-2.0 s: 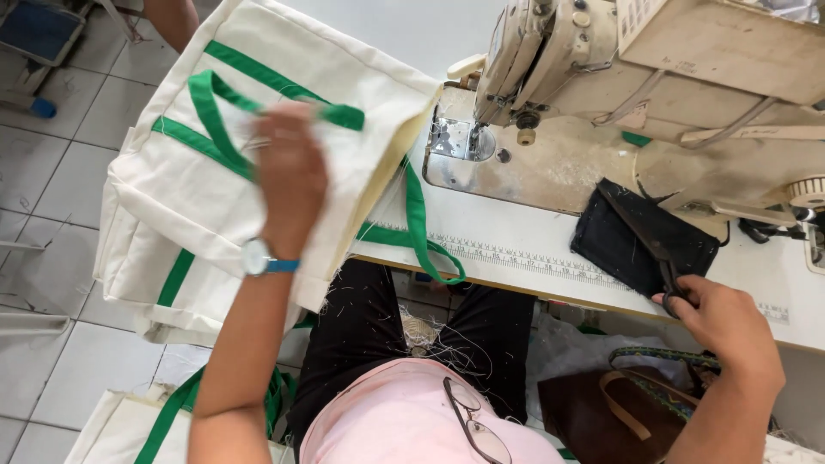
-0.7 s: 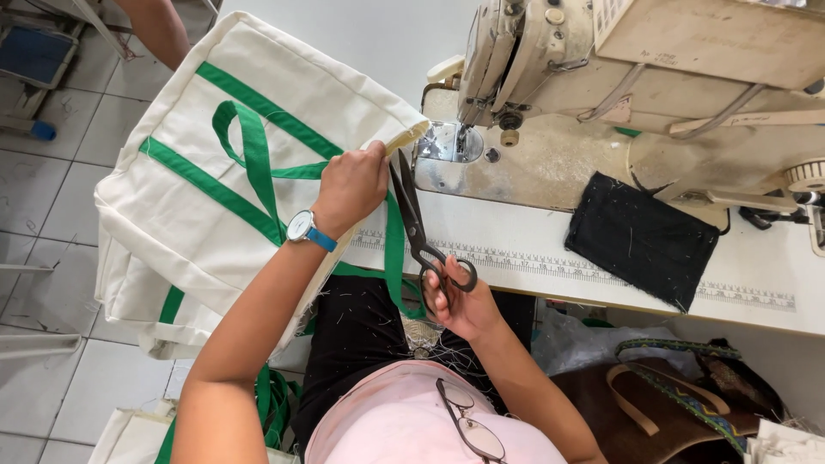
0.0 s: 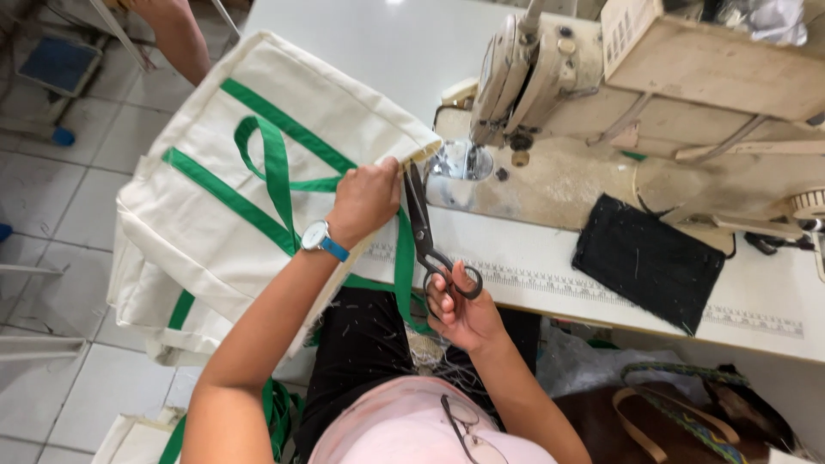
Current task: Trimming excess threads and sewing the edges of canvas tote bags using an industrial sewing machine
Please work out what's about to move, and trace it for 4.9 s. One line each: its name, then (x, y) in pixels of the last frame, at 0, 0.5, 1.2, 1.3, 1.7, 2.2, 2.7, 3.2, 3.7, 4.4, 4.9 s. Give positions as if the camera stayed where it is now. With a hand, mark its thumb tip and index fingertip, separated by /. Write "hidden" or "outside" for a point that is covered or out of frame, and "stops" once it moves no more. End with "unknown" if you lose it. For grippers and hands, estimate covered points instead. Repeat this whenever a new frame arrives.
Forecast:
cream canvas tote bag with green handles: (273, 187) (274, 194) (274, 194) (274, 194) (274, 194) (274, 194) (274, 194) (274, 194) (277, 170) (273, 172) (301, 158)
large black metal scissors: (425, 245) (460, 302) (416, 345) (412, 339) (430, 340) (635, 282) (495, 272) (436, 257) (628, 258) (634, 234) (634, 234)
left hand: (399, 173)/(389, 178) (374, 227)/(377, 243) (326, 372)/(345, 378) (330, 369)/(347, 374) (356, 358)/(367, 363) (423, 202)/(421, 214) (425, 154)/(425, 157) (405, 141)/(399, 152) (380, 242)/(354, 203) (352, 222)/(334, 225) (370, 127)/(384, 127)
right hand: (457, 262)/(439, 286) (485, 348)/(469, 356) (445, 375)/(459, 371) (445, 371)/(457, 366) (483, 362)/(481, 361) (653, 335)/(647, 328) (496, 327)/(499, 332) (461, 284)/(442, 308) (642, 303)/(643, 285) (370, 289)/(369, 258) (433, 246)/(417, 240)

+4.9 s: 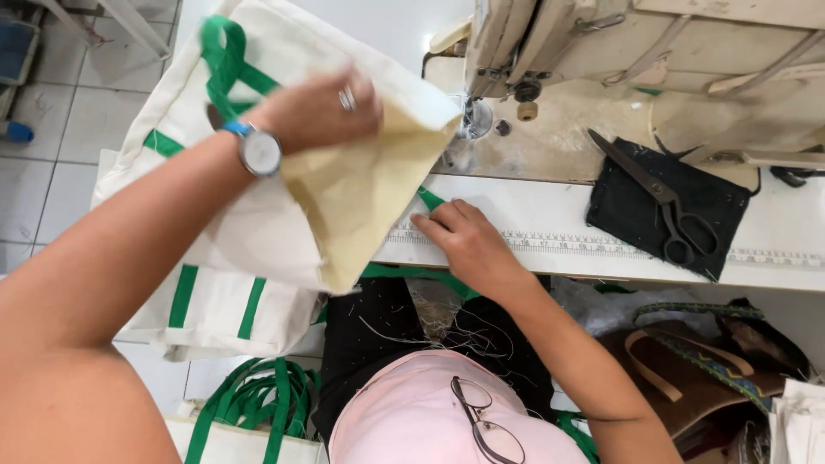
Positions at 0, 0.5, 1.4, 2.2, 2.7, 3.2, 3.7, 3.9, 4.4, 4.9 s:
cream canvas tote bag with green handles: (277, 148) (270, 219) (272, 206) (264, 202) (264, 202) (259, 203) (276, 184) (277, 187) (290, 195) (295, 189)
large black metal scissors: (663, 196) (663, 196) (604, 232) (501, 214) (655, 194) (663, 200) stops
left hand: (351, 101)/(368, 98) (369, 157)/(354, 136) (419, 126)/(420, 126) (415, 110)/(419, 106) (436, 270)/(432, 252) (379, 195)/(372, 153) (404, 164)/(395, 122) (418, 220)/(396, 173) (291, 130)/(278, 138) (388, 178)/(396, 162)
right hand: (438, 228)/(419, 222) (566, 247)/(559, 228) (608, 292)/(614, 280) (520, 269)/(521, 261) (660, 246)/(677, 228) (451, 175)/(439, 153) (437, 210)/(432, 187) (461, 193)/(446, 180) (480, 178)/(454, 177) (463, 188)/(463, 179)

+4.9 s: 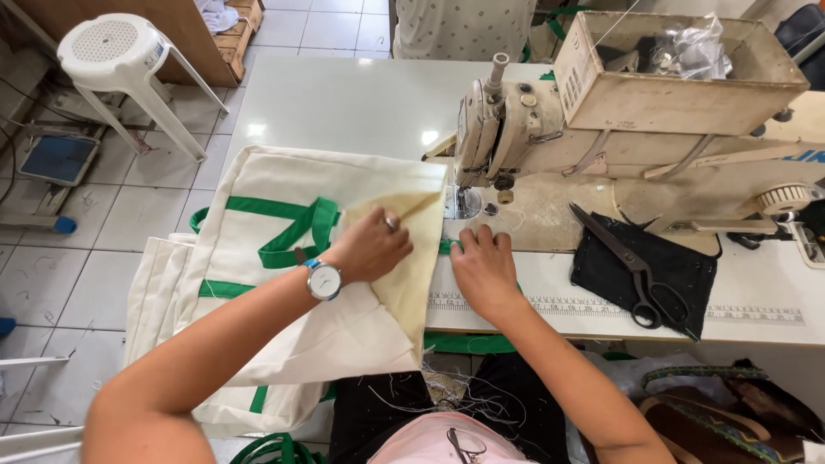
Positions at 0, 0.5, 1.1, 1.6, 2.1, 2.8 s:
cream canvas tote bag with green handles: (316, 268) (323, 284) (340, 291) (333, 285) (333, 276) (329, 273)
left hand: (395, 256)/(402, 243) (404, 257)/(423, 247) (416, 262)/(417, 236) (422, 265)/(424, 248) (413, 246)/(418, 240) (403, 226)/(421, 222)
right hand: (461, 263)/(461, 255) (459, 272)/(452, 252) (470, 267)/(464, 247) (467, 273)/(460, 254) (432, 276)/(420, 254) (425, 276)/(422, 249)

